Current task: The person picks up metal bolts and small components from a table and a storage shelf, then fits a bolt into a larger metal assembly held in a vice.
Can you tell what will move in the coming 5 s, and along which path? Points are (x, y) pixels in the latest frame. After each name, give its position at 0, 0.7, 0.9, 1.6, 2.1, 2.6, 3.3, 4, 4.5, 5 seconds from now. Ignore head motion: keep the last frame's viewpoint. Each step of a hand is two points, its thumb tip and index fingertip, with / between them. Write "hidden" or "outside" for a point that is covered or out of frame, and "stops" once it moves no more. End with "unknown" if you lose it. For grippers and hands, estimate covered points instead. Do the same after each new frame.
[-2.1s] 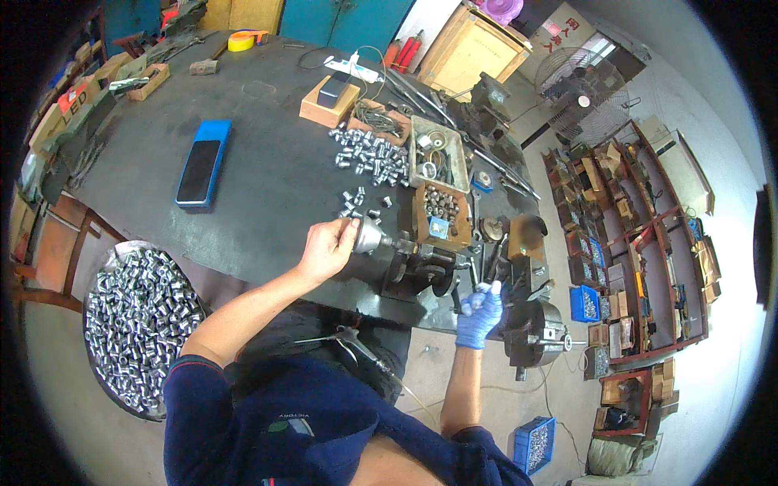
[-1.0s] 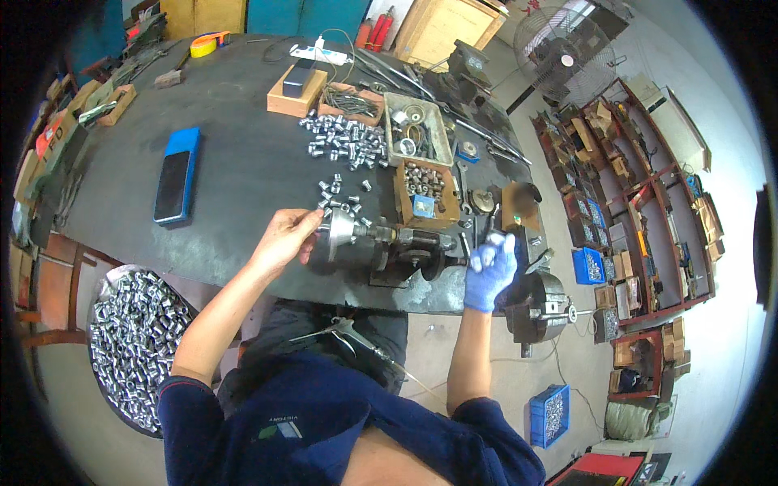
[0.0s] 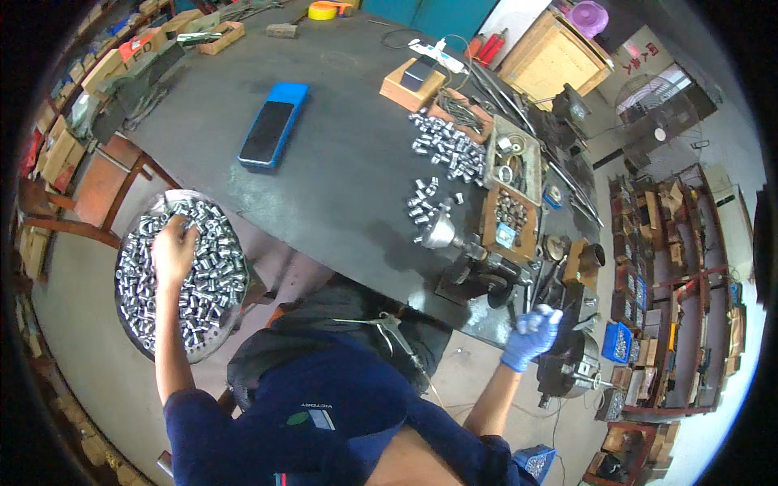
small chrome elbow fitting: hidden hidden (414, 214) (428, 223) (426, 226) (429, 225) (428, 225) (420, 222) hidden hidden
metal crank handle: (521, 304) (520, 292) (521, 290) (525, 292) (533, 276) (520, 290) (529, 266) (526, 272) (527, 298) (518, 292)
left hand: (198, 229)/(190, 221) (411, 219)/(412, 213) (406, 219)/(405, 214) (424, 228)/(431, 219) (422, 232)/(432, 219) (425, 232)/(432, 222) (432, 219)/(420, 231) (413, 220)/(409, 218) (171, 246)/(165, 231) (418, 240)/(426, 234)
right hand: (560, 314)/(543, 308) (536, 299)/(521, 300) (536, 298)/(521, 298) (542, 303)/(525, 302) (576, 256)/(560, 256) (532, 290)/(524, 287) (555, 248)/(545, 249) (546, 254)/(533, 259) (548, 308)/(531, 305) (532, 289)/(522, 291)

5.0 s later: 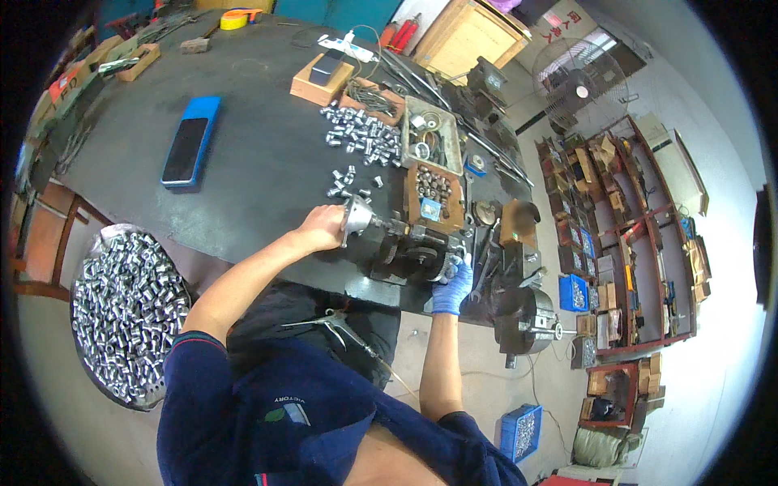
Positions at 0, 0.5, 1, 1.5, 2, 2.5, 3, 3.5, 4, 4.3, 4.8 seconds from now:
small chrome elbow fitting: hidden (319, 219) (344, 211) (341, 212) (342, 214) (343, 214) (348, 212) (341, 196) (339, 206) (195, 243) hidden
metal crank handle: (455, 262) (455, 267) (459, 260) (466, 245) (456, 259) (460, 261) (457, 240) (472, 252) (459, 239) (469, 259) (458, 249)
left hand: (343, 231)/(349, 223) (324, 226)/(326, 215) (340, 217)/(346, 207) (339, 219)/(345, 208) (340, 218)/(344, 209) (341, 219)/(345, 210) (347, 204)/(343, 209) (345, 192)/(341, 198) (340, 193)/(339, 196) (189, 232)/(188, 230) (231, 234)/(227, 222)
right hand: (468, 256)/(458, 260) (470, 261)/(457, 263) (477, 263)/(462, 267) (510, 221)/(491, 223) (467, 251)/(457, 253) (473, 259)/(459, 265) (476, 210)/(465, 217) (513, 233)/(499, 238) (481, 219)/(470, 224) (521, 247)/(502, 247) (465, 246)/(455, 239)

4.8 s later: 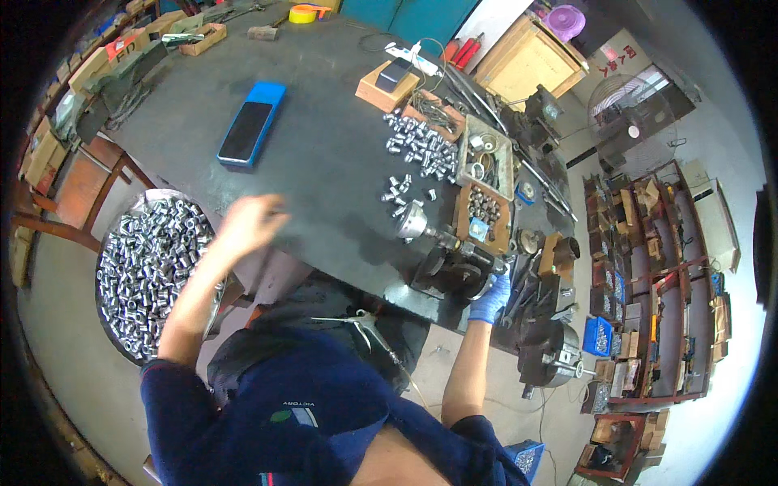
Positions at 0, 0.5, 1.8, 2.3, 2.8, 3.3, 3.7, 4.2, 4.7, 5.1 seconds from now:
small chrome elbow fitting: hidden (383, 204) (402, 217) (402, 217) (396, 218) (225, 226) hidden hidden hidden hidden
small chrome elbow fitting: hidden hidden hidden hidden hidden hidden hidden (390, 202) (397, 218) (398, 217)
metal crank handle: (498, 272) (495, 280) (500, 266) (500, 261) (503, 280) (509, 278) (498, 277) (497, 284) (497, 286) (503, 288)
left hand: (282, 219)/(279, 207) (377, 209)/(384, 200) (397, 223)/(404, 212) (403, 211)/(396, 221) (401, 205)/(385, 226) (223, 217)/(216, 238) (289, 205)/(289, 195) (380, 209)/(387, 198) (391, 221)/(397, 213) (393, 227)/(402, 213)
right hand: (505, 271)/(497, 262) (508, 282)/(496, 286) (521, 249)/(507, 250) (520, 241)/(510, 245) (515, 289)/(503, 289) (555, 277)/(539, 271) (506, 277)/(498, 270) (509, 288)/(495, 287) (510, 288)/(495, 287) (535, 298)/(514, 297)

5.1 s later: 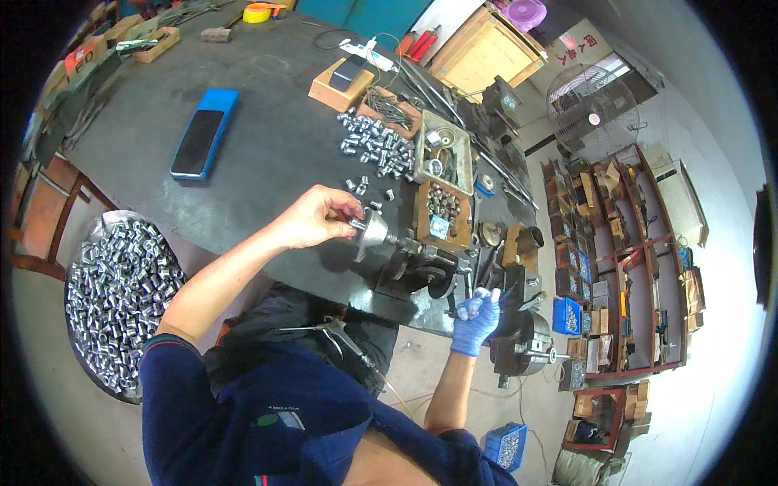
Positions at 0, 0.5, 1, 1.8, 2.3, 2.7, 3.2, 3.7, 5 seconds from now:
small chrome elbow fitting: (357, 224) (358, 224) (357, 225) (351, 223) (150, 262) hidden hidden hidden hidden
metal crank handle: (469, 284) (467, 259) (460, 267) (464, 277) (474, 279) (462, 275) (459, 279) (464, 279) (462, 266)
left hand: (353, 234)/(361, 220) (354, 235)/(362, 219) (356, 232)/(360, 221) (341, 225)/(344, 215) (150, 268)/(147, 260) (278, 212)/(282, 199) (333, 196)/(336, 185) (352, 228)/(357, 218) (358, 228)/(360, 221)
right hand: (502, 292)/(481, 293) (502, 241)/(487, 245) (470, 259)/(458, 256) (478, 275)/(466, 276) (526, 267)/(508, 263) (472, 276)/(463, 279) (472, 276)/(464, 279) (480, 283)/(465, 284) (470, 253)/(459, 252)

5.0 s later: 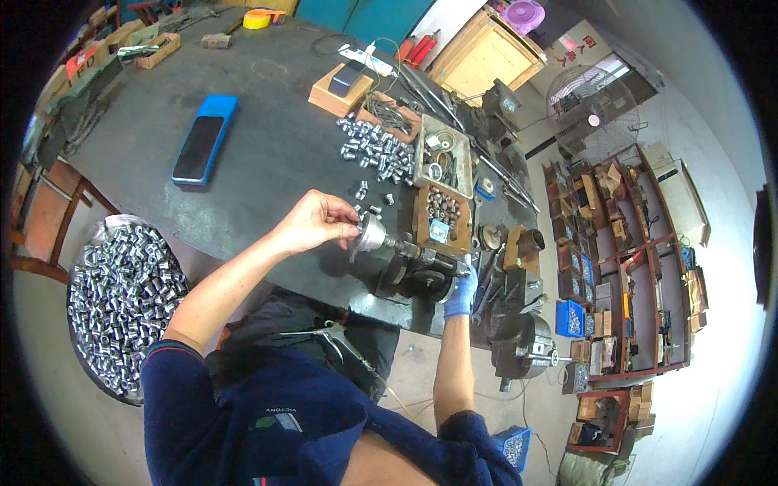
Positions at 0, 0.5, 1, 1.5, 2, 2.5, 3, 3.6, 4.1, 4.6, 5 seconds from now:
small chrome elbow fitting: (359, 228) (353, 228) (267, 232) hidden hidden hidden hidden hidden hidden hidden hidden
small chrome elbow fitting: hidden hidden hidden hidden (358, 194) (348, 213) (356, 229) (358, 228) (359, 230) (360, 227) (352, 228)
metal crank handle: (462, 269) (470, 284) (471, 262) (463, 285) (460, 282) (463, 283) (464, 283) (470, 287) (462, 267) (463, 271) (473, 278)
left hand: (355, 232)/(358, 225) (355, 220)/(353, 223) (266, 224)/(266, 223) (117, 270)/(110, 262) (352, 213)/(349, 207) (345, 217)/(345, 211) (352, 229)/(357, 225) (353, 230)/(356, 222) (356, 236)/(359, 224) (359, 230)/(357, 230) (354, 222)/(350, 224)
right hand: (469, 255)/(459, 255) (514, 290)/(492, 287) (505, 243)/(495, 243) (481, 288)/(468, 286) (477, 287)/(462, 286) (477, 288)/(462, 290) (478, 289)/(463, 284) (513, 290)/(491, 288) (482, 251)/(468, 255) (472, 260)/(463, 264) (520, 268)/(503, 264)

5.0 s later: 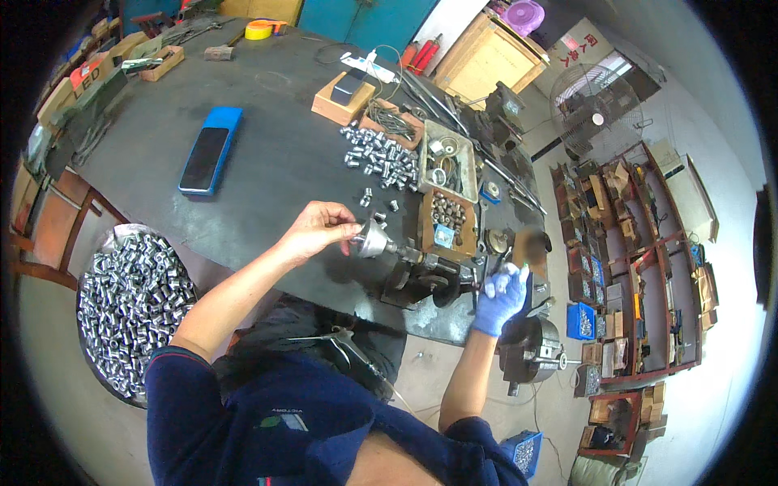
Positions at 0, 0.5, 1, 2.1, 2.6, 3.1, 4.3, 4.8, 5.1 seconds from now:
small chrome elbow fitting: (357, 236) (313, 229) hidden hidden hidden hidden hidden hidden hidden
small chrome elbow fitting: hidden hidden hidden (320, 235) (363, 234) (362, 236) (358, 235) (303, 232) hidden
metal crank handle: (480, 284) (471, 270) (478, 295) (470, 290) (471, 287) (480, 288) (480, 282) (470, 267) (467, 301)
left hand: (360, 230)/(356, 231) (309, 219)/(307, 220) (171, 261)/(166, 252) (320, 240)/(318, 236) (359, 235)/(364, 230) (360, 243)/(363, 230) (355, 232)/(357, 230) (296, 228)/(296, 222) (150, 275)/(148, 276)
right hand: (528, 273)/(510, 269) (490, 250)/(478, 256) (502, 306)/(485, 302) (484, 291)/(468, 292) (485, 291)/(471, 296) (525, 284)/(504, 283) (527, 275)/(507, 272) (497, 247)/(485, 249) (515, 293)/(500, 288)

